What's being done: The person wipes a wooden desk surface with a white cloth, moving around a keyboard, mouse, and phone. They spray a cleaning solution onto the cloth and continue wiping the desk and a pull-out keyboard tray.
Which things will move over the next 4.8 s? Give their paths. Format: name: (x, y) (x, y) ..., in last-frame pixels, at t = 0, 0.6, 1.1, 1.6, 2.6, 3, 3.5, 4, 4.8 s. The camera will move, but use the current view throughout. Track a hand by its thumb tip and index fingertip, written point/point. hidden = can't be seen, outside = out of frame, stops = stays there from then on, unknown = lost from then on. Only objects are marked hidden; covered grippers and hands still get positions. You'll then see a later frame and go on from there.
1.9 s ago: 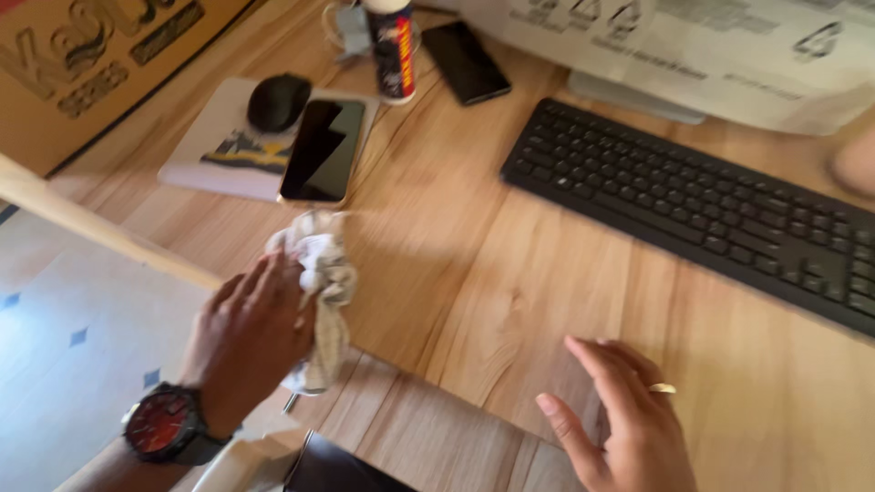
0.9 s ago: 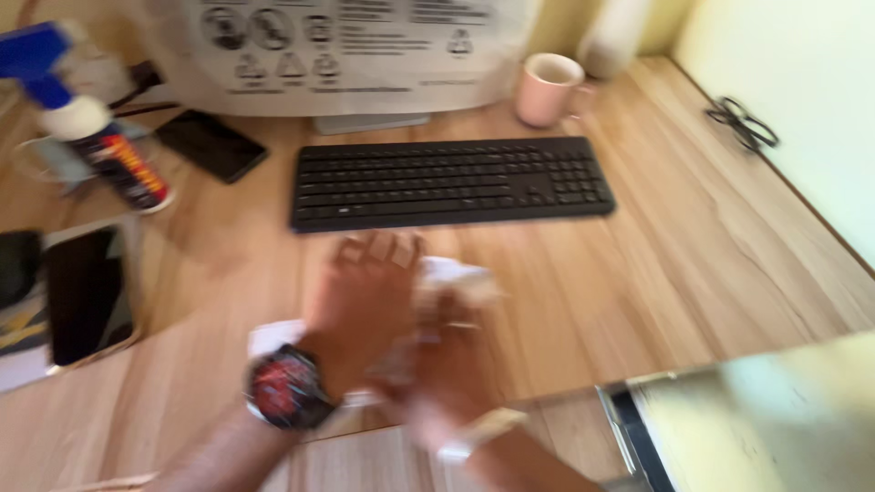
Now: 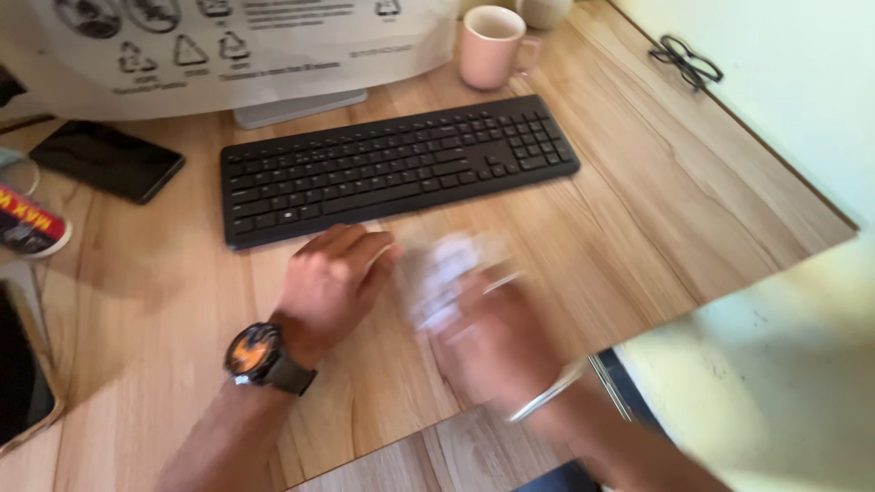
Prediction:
white striped cloth: (448, 277) (720, 177) (385, 356) (654, 221) (396, 217) (450, 225) (647, 206) (340, 278) (629, 153)
left hand: (391, 253)/(386, 247) (397, 249)/(390, 241) (393, 251)/(391, 238) (398, 258)/(385, 226) (380, 224)/(367, 176) (399, 253)/(386, 208) (426, 273)/(407, 219) (361, 329)/(365, 259) (664, 194)/(669, 160)
right hand: (443, 325)/(454, 306) (721, 205)/(703, 176) (367, 403)/(398, 354) (652, 244)/(661, 203) (399, 275)/(384, 259) (485, 257)/(458, 243) (642, 237)/(647, 198) (345, 327)/(319, 294) (691, 192)/(702, 179)

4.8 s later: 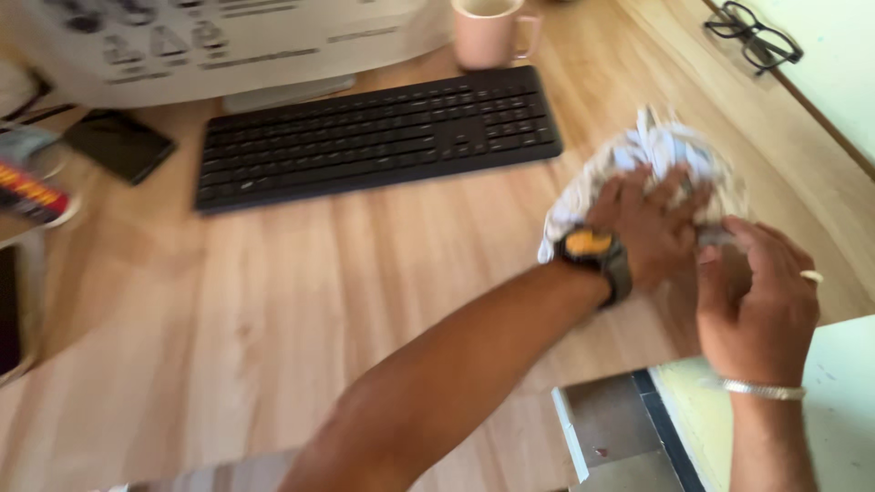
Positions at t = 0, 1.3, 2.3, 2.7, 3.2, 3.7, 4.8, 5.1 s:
white striped cloth: (649, 178) (226, 383) (118, 317) (324, 267) (580, 161) (570, 103) (646, 173) (722, 197)
left hand: (686, 237)/(702, 191) (269, 479)/(293, 411) (213, 347)/(189, 290) (410, 338)/(402, 280) (634, 241)/(634, 189) (641, 127)/(634, 102) (656, 259)/(665, 223) (620, 316)/(636, 267)
right hand: (712, 249)/(731, 234) (255, 413)/(271, 334) (112, 332)/(139, 258) (323, 301)/(352, 235) (586, 173)/(604, 140) (559, 98)/(587, 51) (621, 173)/(668, 124) (720, 176)/(780, 134)

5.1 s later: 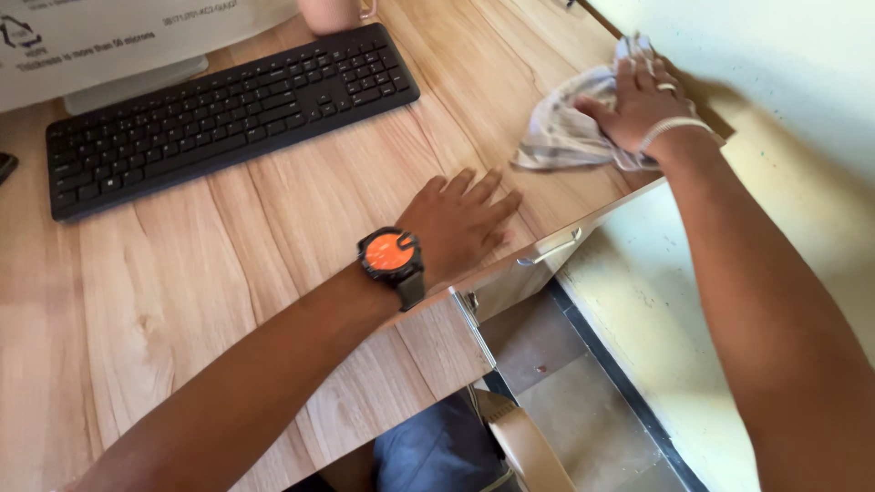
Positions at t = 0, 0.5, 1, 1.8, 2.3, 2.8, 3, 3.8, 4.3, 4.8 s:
white striped cloth: (588, 120) (505, 235) (60, 467) (60, 378) (86, 385) (126, 408) (156, 410) (100, 383) (94, 416) (105, 377)
left hand: (506, 237)/(516, 190) (299, 460)/(276, 381) outside (115, 436)/(93, 394) (68, 416)/(52, 400) (73, 473)/(33, 405) (117, 468)/(68, 408) (75, 490)/(33, 430) (71, 472)/outside (58, 467)/outside
right hand: (581, 100)/(626, 57) (496, 233)/(530, 165) (39, 471)/(37, 405) (98, 356)/(123, 313) (149, 433)/(131, 369) (219, 388)/(205, 370) (235, 376)/(236, 367) (192, 428)/(173, 409) (220, 421)/(182, 432) (163, 405)/(131, 395)

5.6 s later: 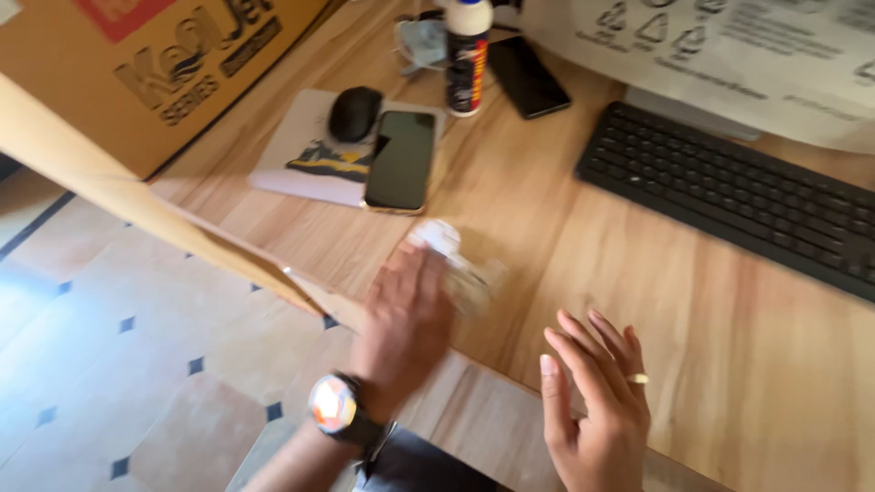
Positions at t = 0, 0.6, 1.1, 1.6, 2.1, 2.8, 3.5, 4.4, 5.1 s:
white striped cloth: (444, 262) (411, 243) (296, 211) (294, 172) (536, 292) (243, 194) (601, 307) (505, 328) (484, 199)
left hand: (447, 306)/(436, 259) (425, 271)/(398, 227) (309, 233)/(278, 198) (316, 179)/(286, 157) (543, 348)/(544, 297) (254, 209)/(222, 177) (615, 388)/(624, 323) (470, 287)/(469, 264) (479, 309)/(442, 241)
right hand: (551, 363)/(552, 340) (527, 361)/(535, 341) (544, 368)/(549, 351) (542, 367)/(548, 353) (561, 365)/(561, 347) (582, 380)/(574, 359) (579, 380)/(579, 360) (483, 384)/(467, 336) (462, 248)/(447, 223)

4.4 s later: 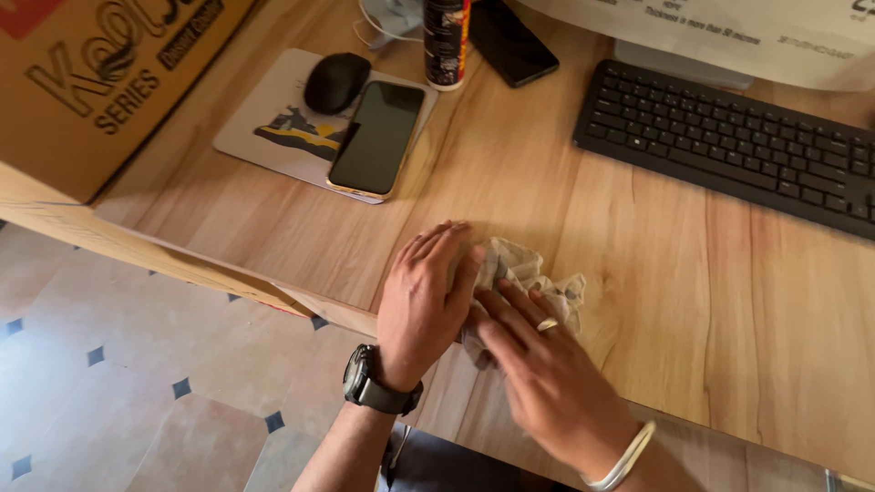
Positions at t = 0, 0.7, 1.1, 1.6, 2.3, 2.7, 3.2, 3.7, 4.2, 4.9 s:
white striped cloth: (517, 287) (476, 158) (474, 185) (534, 315) (648, 319) outside (738, 331) outside outside (683, 394)
wooden pull-out keyboard tray: (526, 430) (526, 430) (526, 430) (526, 430) (526, 430) (526, 430) (526, 430) (526, 430) (526, 430) (611, 452)
left hand: (478, 249)/(473, 226) (494, 270)/(444, 203) (502, 301)/(475, 220) (520, 294)/(488, 233) (523, 271)/(493, 228) (517, 260)/(490, 229) (860, 464)/(826, 342) (874, 472)/outside outside/(868, 389) (576, 491)/(564, 392)
right hand: (500, 346)/(478, 301) (457, 211)/(439, 187) (497, 234)/(447, 191) (525, 382)/(494, 318) (670, 383)/(662, 334) outside (684, 382)/(728, 332) outside (874, 283)/outside (653, 424)/(686, 385)

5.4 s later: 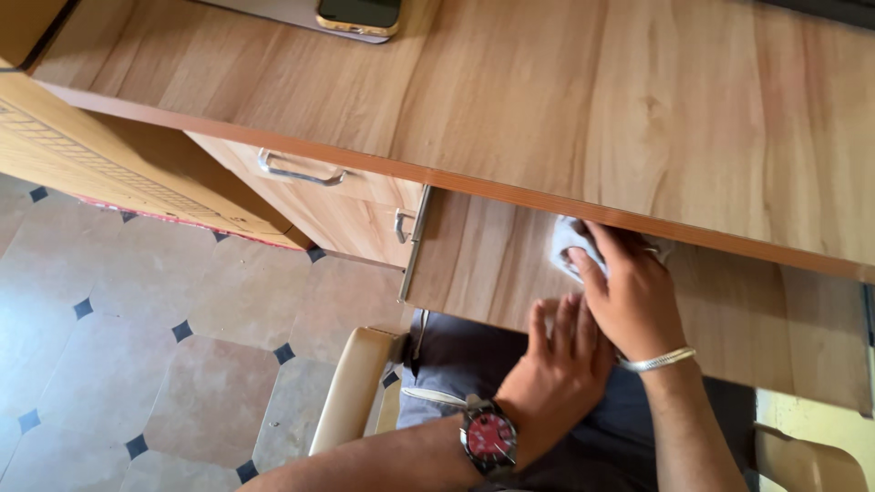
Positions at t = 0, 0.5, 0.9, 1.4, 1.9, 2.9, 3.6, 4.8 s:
white striped cloth: (585, 246) (543, 307) (456, 191) (519, 379) (568, 267) (570, 271) (546, 334) (540, 340)
spray bottle with blue trigger: outside outside outside outside outside outside (707, 408) (837, 481)
wooden pull-out keyboard tray: (636, 301) (611, 307) (593, 308) (576, 281) (590, 275) stops
left hand: (591, 362)/(597, 314) (609, 401)/(590, 376) (595, 406)/(572, 396) (551, 263)/(528, 237) (555, 306)/(563, 261) (553, 293)/(537, 262) (555, 314)/(541, 303) (539, 332)/(533, 325)
right hand: (576, 256)/(588, 217) (541, 369)/(526, 300) (460, 206)/(462, 168) (533, 382)/(514, 354) (581, 208)/(590, 186) outside (686, 401)/(696, 381) (871, 398)/outside

